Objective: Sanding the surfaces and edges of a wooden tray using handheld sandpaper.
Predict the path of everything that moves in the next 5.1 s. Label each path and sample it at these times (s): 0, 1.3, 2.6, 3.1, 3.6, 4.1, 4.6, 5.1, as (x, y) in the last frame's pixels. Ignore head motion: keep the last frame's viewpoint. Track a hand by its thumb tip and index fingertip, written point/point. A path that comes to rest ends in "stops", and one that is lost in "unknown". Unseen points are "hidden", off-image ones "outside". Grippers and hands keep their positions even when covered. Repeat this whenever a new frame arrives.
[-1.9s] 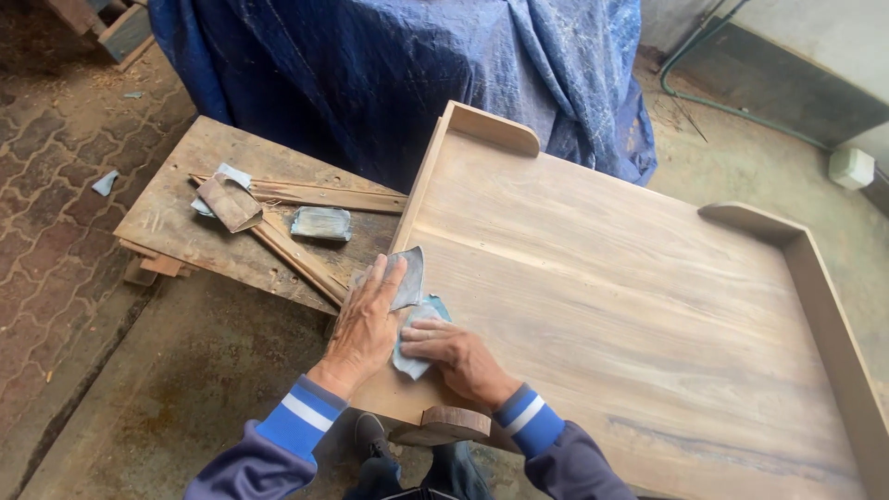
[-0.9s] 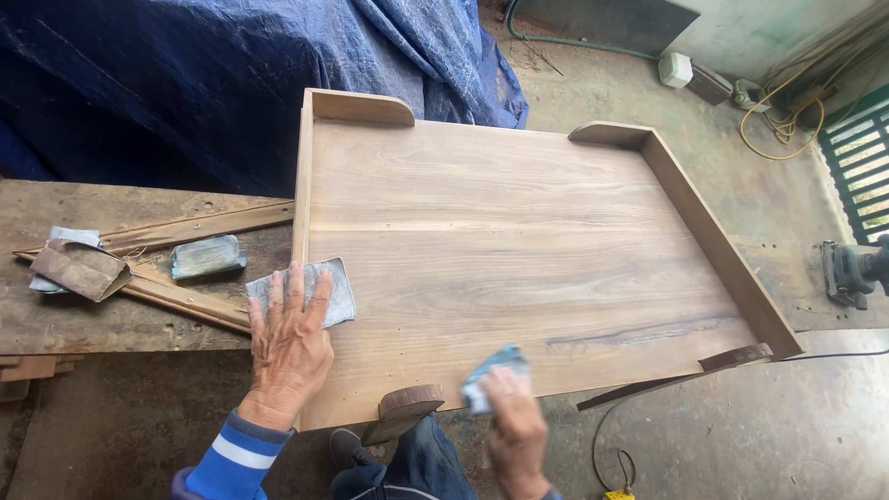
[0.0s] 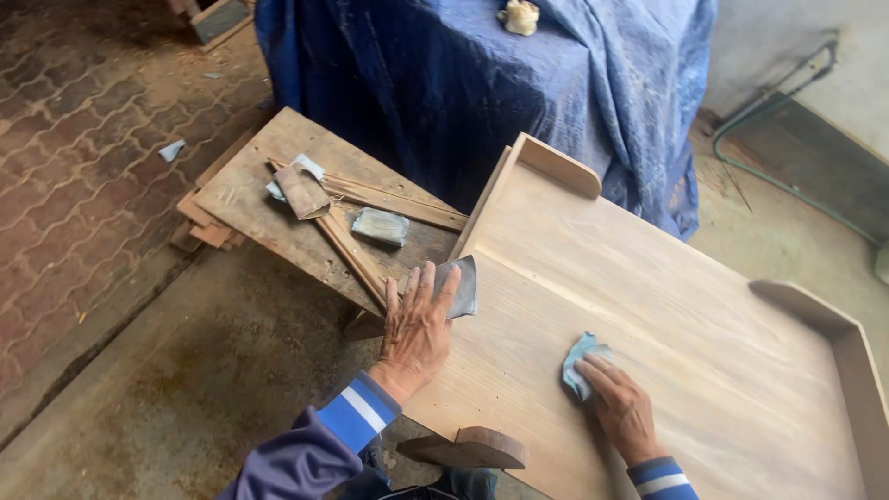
grey sandpaper sheet: (453, 287) (436, 266) (457, 283) (397, 309) (386, 327) (392, 332) (398, 322) (401, 321)
folded light-blue sandpaper: (585, 364) (481, 282) (459, 331) (505, 195) (502, 166) (528, 136) (463, 302) (464, 381)
left hand: (443, 315)/(450, 264) (431, 295)/(427, 251) (452, 307)/(450, 272) (395, 345)/(379, 317) (382, 347)/(374, 328) (387, 354)/(377, 333) (397, 340)/(398, 341) (397, 334)/(409, 358)
right hand: (588, 384)/(573, 362) (465, 288)/(467, 281) (473, 338)/(458, 326) (517, 212)/(502, 199) (505, 177)/(493, 164) (531, 154)/(519, 136) (489, 306)/(460, 288) (473, 414)/(452, 396)

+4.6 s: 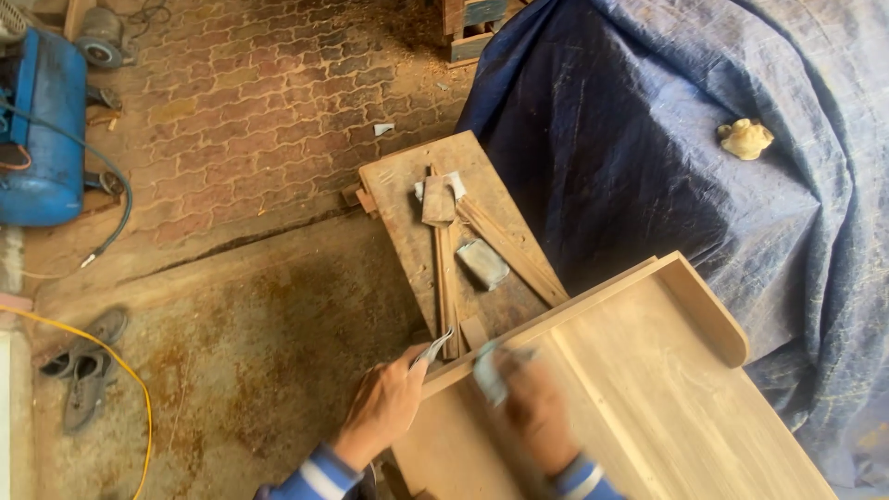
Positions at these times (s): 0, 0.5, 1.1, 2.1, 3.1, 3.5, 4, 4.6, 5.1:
grey sandpaper sheet: (432, 350) (432, 350) (432, 351) (434, 347) (432, 344) (451, 348) (462, 365) (453, 351) (453, 359)
folded light-blue sandpaper: (496, 371) (446, 444) (521, 366) (574, 417) (514, 382) (655, 479) (456, 483) outside outside
left hand: (420, 365)/(423, 367) (421, 358)/(420, 388) (419, 360)/(427, 369) (421, 355)/(428, 362) (417, 362)/(415, 382) (434, 363)/(450, 361) (444, 382)/(467, 355) (432, 368)/(459, 343) (436, 372)/(465, 346)
right hand: (520, 392)/(499, 355) (435, 483)/(426, 449) (512, 390)/(497, 370) (570, 434)/(563, 414) (519, 410)/(502, 390) outside/(640, 472) (454, 498)/(451, 486) outside outside

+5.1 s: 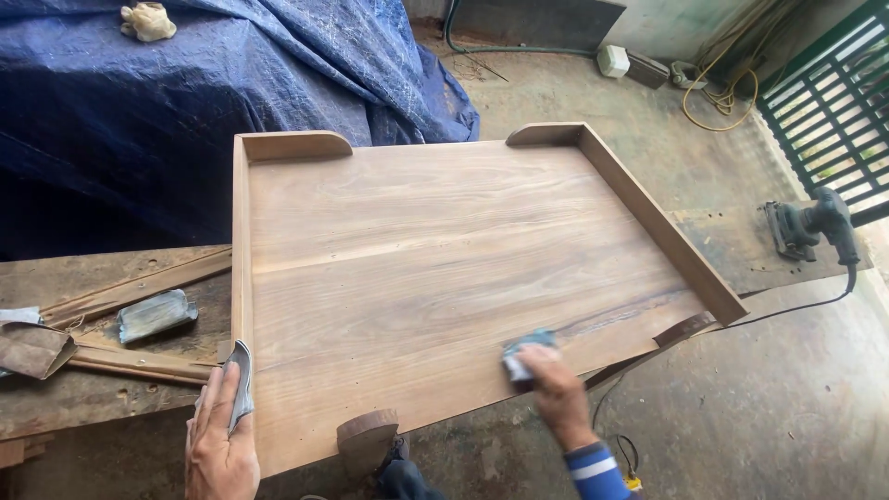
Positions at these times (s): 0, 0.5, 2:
folded light-blue sandpaper: (526, 356) (511, 381) (373, 361)
left hand: (248, 407)/(231, 368) (250, 410)/(236, 369) (264, 423)/(244, 375)
right hand: (531, 366)/(519, 352) (516, 398)/(507, 383) (384, 377)/(357, 376)

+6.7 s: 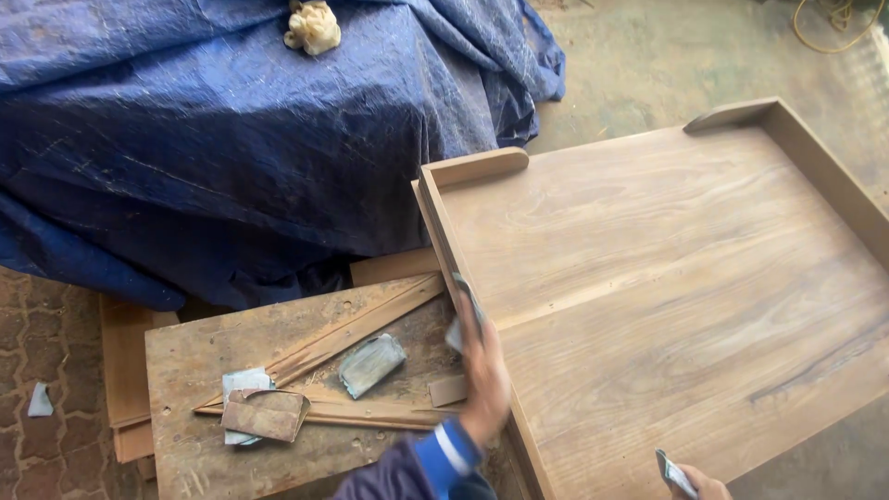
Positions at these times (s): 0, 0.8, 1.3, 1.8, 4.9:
grey sandpaper sheet: (465, 311) (487, 370) (527, 454) (575, 499) (441, 247)
folded light-blue sandpaper: (675, 474) (678, 484) (680, 490) (687, 499) hidden
left hand: (489, 325)/(465, 293) (514, 394)/(485, 353) (530, 493)/(534, 451) outside (482, 286)/(462, 258)
right hand: (683, 483)/(677, 464) (689, 492)/(686, 476) (691, 494)/(689, 481) outside/(692, 498) unknown

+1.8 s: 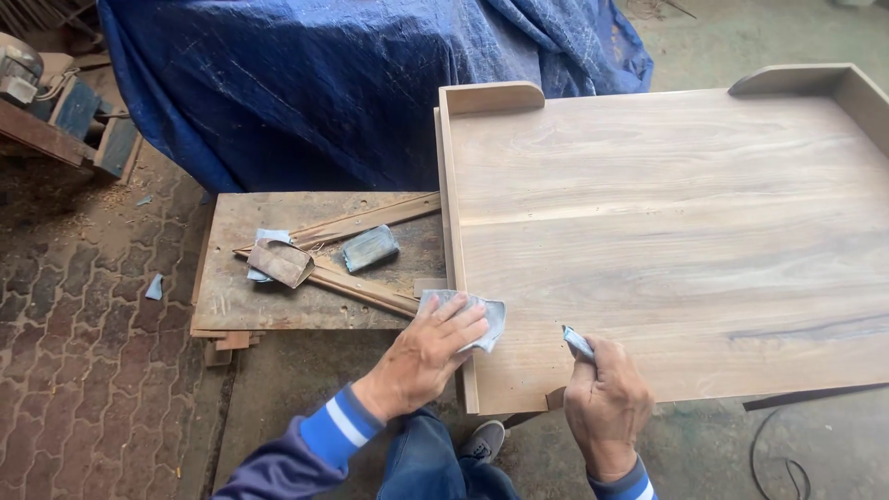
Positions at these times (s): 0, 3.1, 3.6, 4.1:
grey sandpaper sheet: (469, 318) (425, 135) (440, 349) (466, 384)
folded light-blue sandpaper: (578, 343) hidden hidden (693, 296)
left hand: (472, 377)/(489, 344) (457, 179)/(446, 156) (486, 388)/(460, 369) (522, 447)/(497, 403)

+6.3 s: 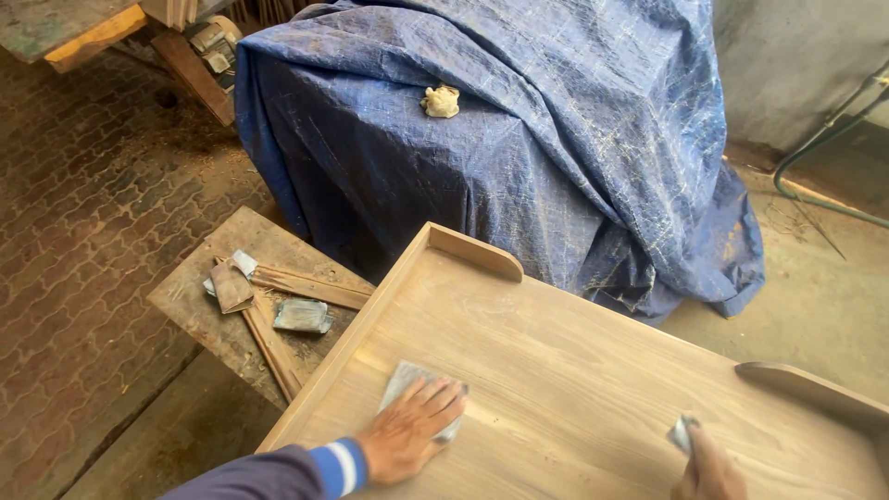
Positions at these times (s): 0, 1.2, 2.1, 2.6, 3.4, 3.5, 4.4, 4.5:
grey sandpaper sheet: (420, 399) (355, 439) (439, 285) (437, 282) (507, 409) (439, 329) (398, 325) (343, 427)
folded light-blue sandpaper: (682, 433) (626, 303) (622, 311) (622, 311) (619, 308) (623, 310) (621, 308) (613, 308)
left hand: (444, 445)/(461, 395) (385, 453)/(391, 440) (477, 285)/(457, 256) (472, 288)/(463, 258) (530, 443)/(545, 413) (468, 353)/(474, 325) (427, 349)/(434, 318) (375, 448)/(392, 399)
right hand: (697, 451)/(691, 429) (631, 308)/(635, 309) (629, 316)/(629, 318) (629, 315)/(629, 321) (630, 322)/(627, 316) (630, 314)/(631, 317) (627, 312)/(630, 322) (623, 313)/(624, 321)

